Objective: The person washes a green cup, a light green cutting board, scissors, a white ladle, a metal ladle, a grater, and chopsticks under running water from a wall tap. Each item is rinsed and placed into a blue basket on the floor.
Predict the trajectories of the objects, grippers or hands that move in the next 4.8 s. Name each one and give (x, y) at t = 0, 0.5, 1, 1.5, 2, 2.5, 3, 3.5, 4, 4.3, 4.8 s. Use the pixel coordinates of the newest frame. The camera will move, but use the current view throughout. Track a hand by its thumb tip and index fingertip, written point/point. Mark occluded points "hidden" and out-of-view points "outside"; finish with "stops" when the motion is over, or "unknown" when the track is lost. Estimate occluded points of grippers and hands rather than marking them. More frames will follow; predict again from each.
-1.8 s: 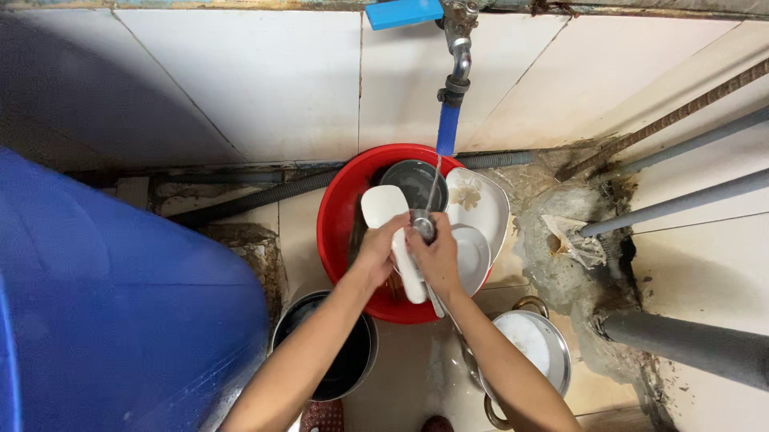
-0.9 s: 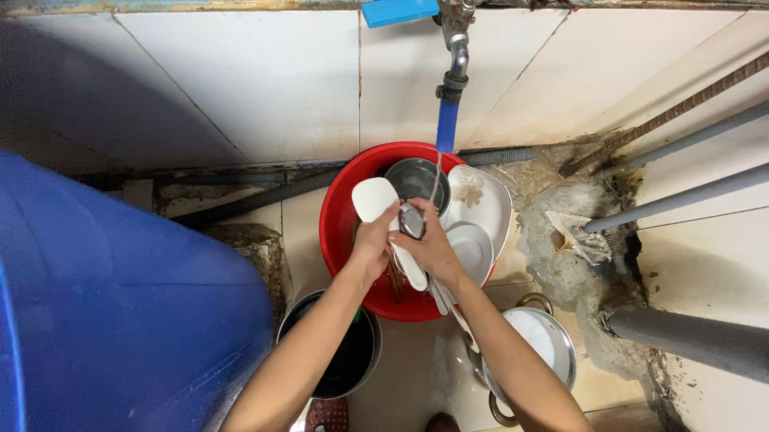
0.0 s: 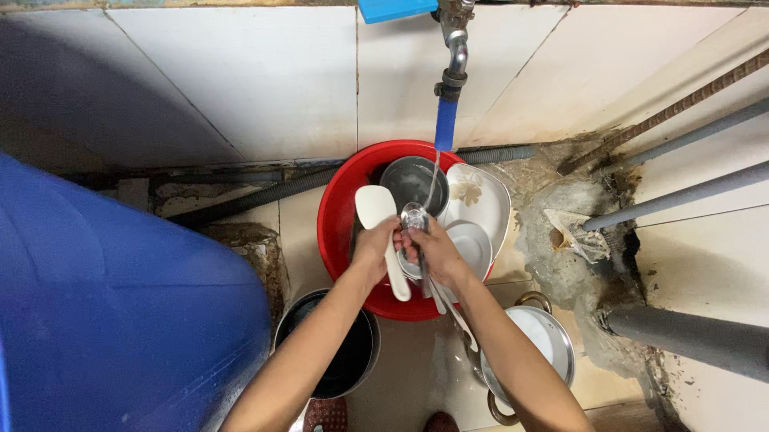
white plastic rice paddle: (383, 233) (389, 230) (403, 223) (421, 214) (366, 230) (380, 222) (380, 211) (384, 207) (422, 198) (378, 203) (387, 208)
metal spoon: (417, 230) (411, 225) (423, 230) (429, 220) (380, 232) (397, 223) (399, 216) (404, 211) hidden hidden hidden
metal spoon: hidden hidden hidden hidden (420, 256) (418, 242) (419, 228) (424, 225) (436, 203) (395, 202) hidden
metal spoon: hidden hidden hidden hidden hidden hidden hidden hidden (435, 274) (435, 258) (426, 255)
left hand: (397, 216)/(401, 222) (412, 221)/(408, 237) (429, 218)/(432, 234) (439, 223)/(438, 229) (390, 227)/(394, 228) (407, 220)/(410, 225) (404, 213)/(410, 216) (409, 211)/(414, 211) (448, 209)/(435, 233) (404, 204)/(406, 207) (412, 211)/(413, 213)
right hand: (411, 226)/(404, 225) (411, 229)/(404, 232) (423, 237)/(415, 238) (427, 269)/(426, 262) (420, 257)/(418, 233) (411, 245)/(416, 228) (417, 217)/(413, 220) (417, 226)/(423, 205) (443, 221)/(435, 234) (422, 222)/(417, 220) (424, 210)/(412, 242)

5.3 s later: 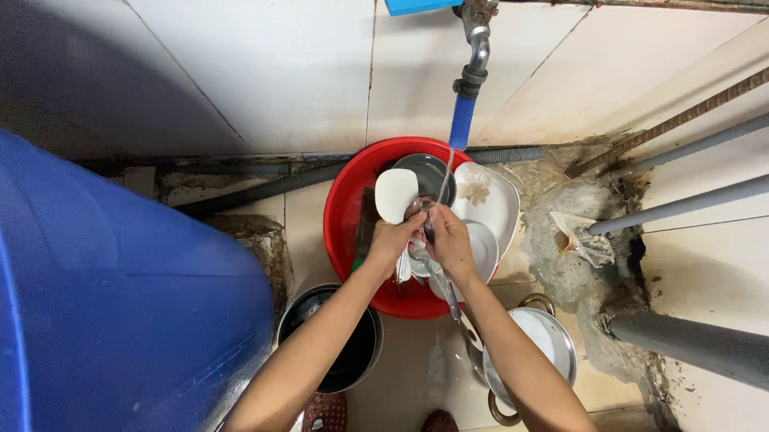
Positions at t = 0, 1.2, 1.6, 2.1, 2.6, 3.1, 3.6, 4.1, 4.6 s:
white plastic rice paddle: (396, 209) (410, 205) (404, 183) (431, 195) (367, 205) (391, 206) (391, 200) (380, 196) (370, 193)
metal spoon: (435, 246) (433, 214) (430, 200) (408, 208) (388, 215) (412, 223) (413, 217) (403, 209) (397, 206)
metal ladle: (457, 307) (457, 307) (447, 284) (435, 257) (424, 230) (444, 240) (443, 238) (439, 228) (432, 215)
left hand: (421, 214)/(420, 214) (439, 210)/(440, 209) (435, 186)/(440, 189) (443, 209)/(440, 193) (398, 209)/(396, 221) (426, 219)/(422, 224) (425, 208)/(423, 215) (415, 201)/(414, 210) (407, 198)/(411, 206)
right hand: (433, 208)/(421, 207) (428, 224)/(417, 221) (424, 244)/(419, 248) (429, 279)/(422, 265) (426, 239)/(435, 213) (444, 205)/(440, 210) (442, 190)/(436, 194) (447, 177)/(438, 188) (444, 184)/(436, 182)

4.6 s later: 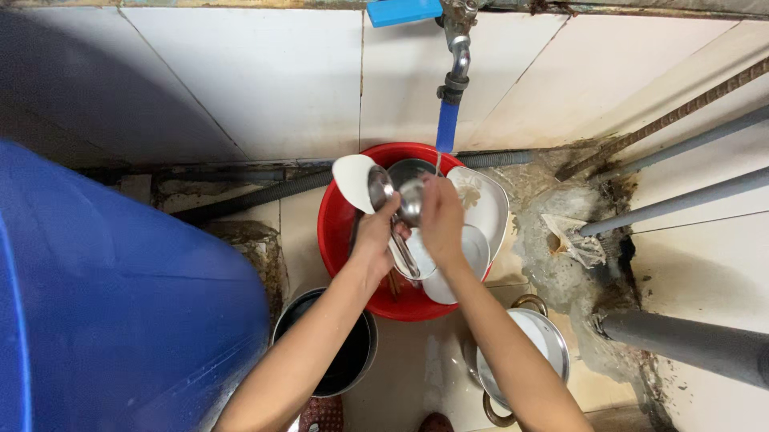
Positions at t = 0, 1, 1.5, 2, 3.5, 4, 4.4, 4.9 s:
white plastic rice paddle: (359, 192) (325, 178) (367, 205) (386, 236) (388, 187) (388, 176) (380, 184) (354, 191)
metal spoon: (386, 204) (349, 183) hidden hidden hidden hidden hidden hidden
metal ladle: (416, 209) (394, 194) (405, 201) (400, 273) (418, 211) (417, 196) (396, 194) (376, 191)
left hand: (395, 196)/(400, 204) (361, 175)/(363, 184) (405, 208)/(402, 209) (417, 247)/(418, 256) (421, 202)/(425, 196) (419, 189)/(424, 186) (399, 199)/(393, 185) (376, 202)/(371, 191)
right hand: (430, 181)/(423, 180) (413, 222)/(407, 231) (417, 259)/(416, 220) (418, 229)/(441, 196) (440, 194)/(434, 183) (419, 269)/(413, 264) (372, 269)/(364, 261) (369, 288)/(376, 281)

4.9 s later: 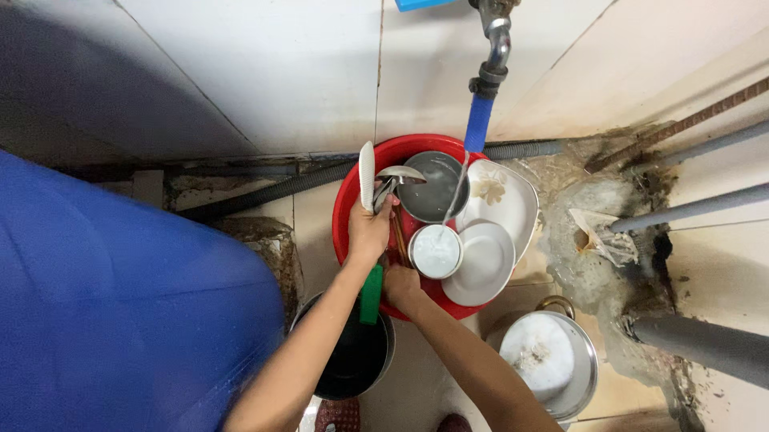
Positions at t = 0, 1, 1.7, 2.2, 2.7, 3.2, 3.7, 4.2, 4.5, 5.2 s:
white plastic rice paddle: (367, 185) (363, 188) (359, 190) (356, 189) (368, 200) (384, 204) (380, 206) (380, 207) (383, 209) (393, 216)
metal ladle: (390, 186) (390, 189) (387, 190) (382, 189) (395, 204) (412, 207) (407, 208) (407, 210) (409, 211) (417, 213)
metal spoon: hidden hidden hidden (412, 308) (447, 212) (446, 219) (438, 230) (453, 248) (457, 251) (447, 227)
left hand: (390, 197)/(385, 185) (388, 202)/(393, 206) (388, 205)/(393, 210) (383, 204)/(388, 208) (399, 211)/(406, 217) (415, 216)/(421, 223) (412, 216)/(417, 227) (413, 218)/(417, 228) (415, 220)/(418, 229) (430, 223)/(434, 228)
right hand: (383, 284)/(390, 277) (409, 290)/(409, 292) (412, 291)/(409, 282) (424, 311)/(419, 307) (441, 209)/(435, 221) (439, 220)/(435, 219) (441, 216)/(431, 208) (452, 202)/(432, 227) (450, 208)/(438, 210) (454, 195)/(438, 200)

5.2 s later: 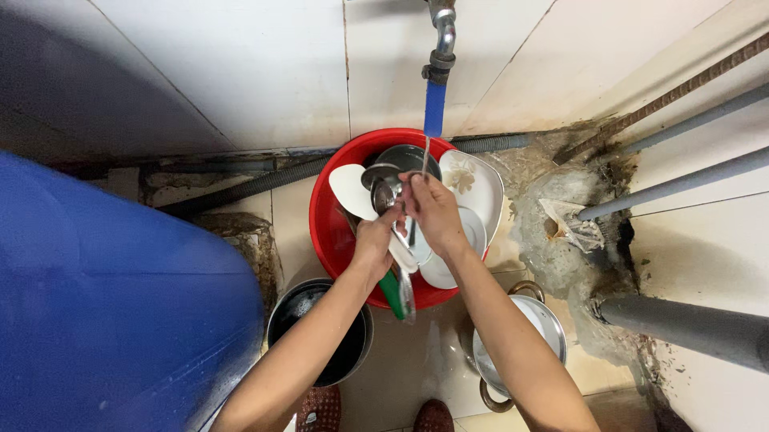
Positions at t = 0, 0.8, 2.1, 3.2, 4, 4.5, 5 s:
white plastic rice paddle: (362, 202) (389, 176) outside outside outside outside hidden
metal ladle: (384, 198) (414, 178) outside outside outside outside hidden
left hand: (397, 208)/(402, 212) (411, 195)/(413, 210) outside/(647, 402) outside outside outside/(698, 429) (428, 248)/(423, 242)
right hand: (418, 179)/(403, 184) (442, 186)/(432, 189) (601, 424)/(611, 413) outside outside outside (456, 268)/(451, 256)

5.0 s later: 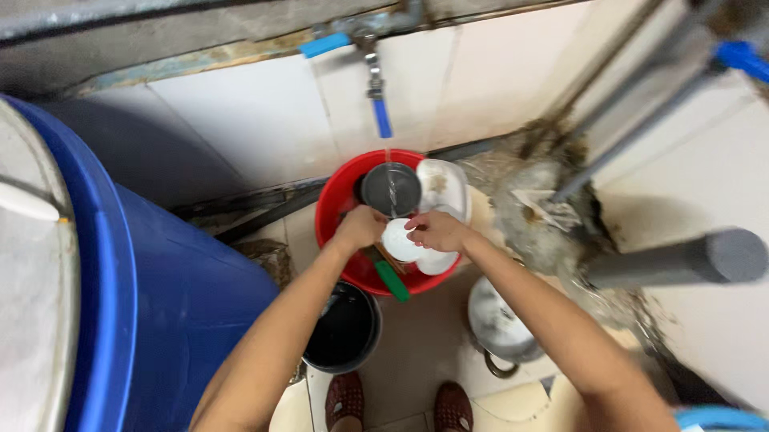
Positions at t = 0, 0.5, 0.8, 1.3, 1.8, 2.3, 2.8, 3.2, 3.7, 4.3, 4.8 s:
green-handled knife: (379, 260) (382, 252) (401, 224) (404, 210) (401, 204) (410, 215) (410, 223) (417, 224) (409, 219) (418, 228) (420, 232)
left hand: (388, 229)/(385, 227) (372, 195)/(378, 191) (342, 201)/(329, 197) (403, 238)/(407, 215) (399, 225)/(395, 195) (386, 214)/(387, 186) (376, 197)/(378, 204) (385, 189)/(391, 199) (426, 267)/(425, 225) (416, 245)/(410, 208) (380, 204)/(364, 182)
right hand: (408, 237)/(406, 231) (386, 276)/(391, 248) (419, 242)/(413, 243) (418, 249)/(418, 241) (415, 244)/(414, 235) (429, 256)/(423, 241) (430, 265)/(433, 255) (428, 255)/(434, 232) (423, 255)/(418, 245) (433, 264)/(428, 250) (441, 257)/(436, 255)

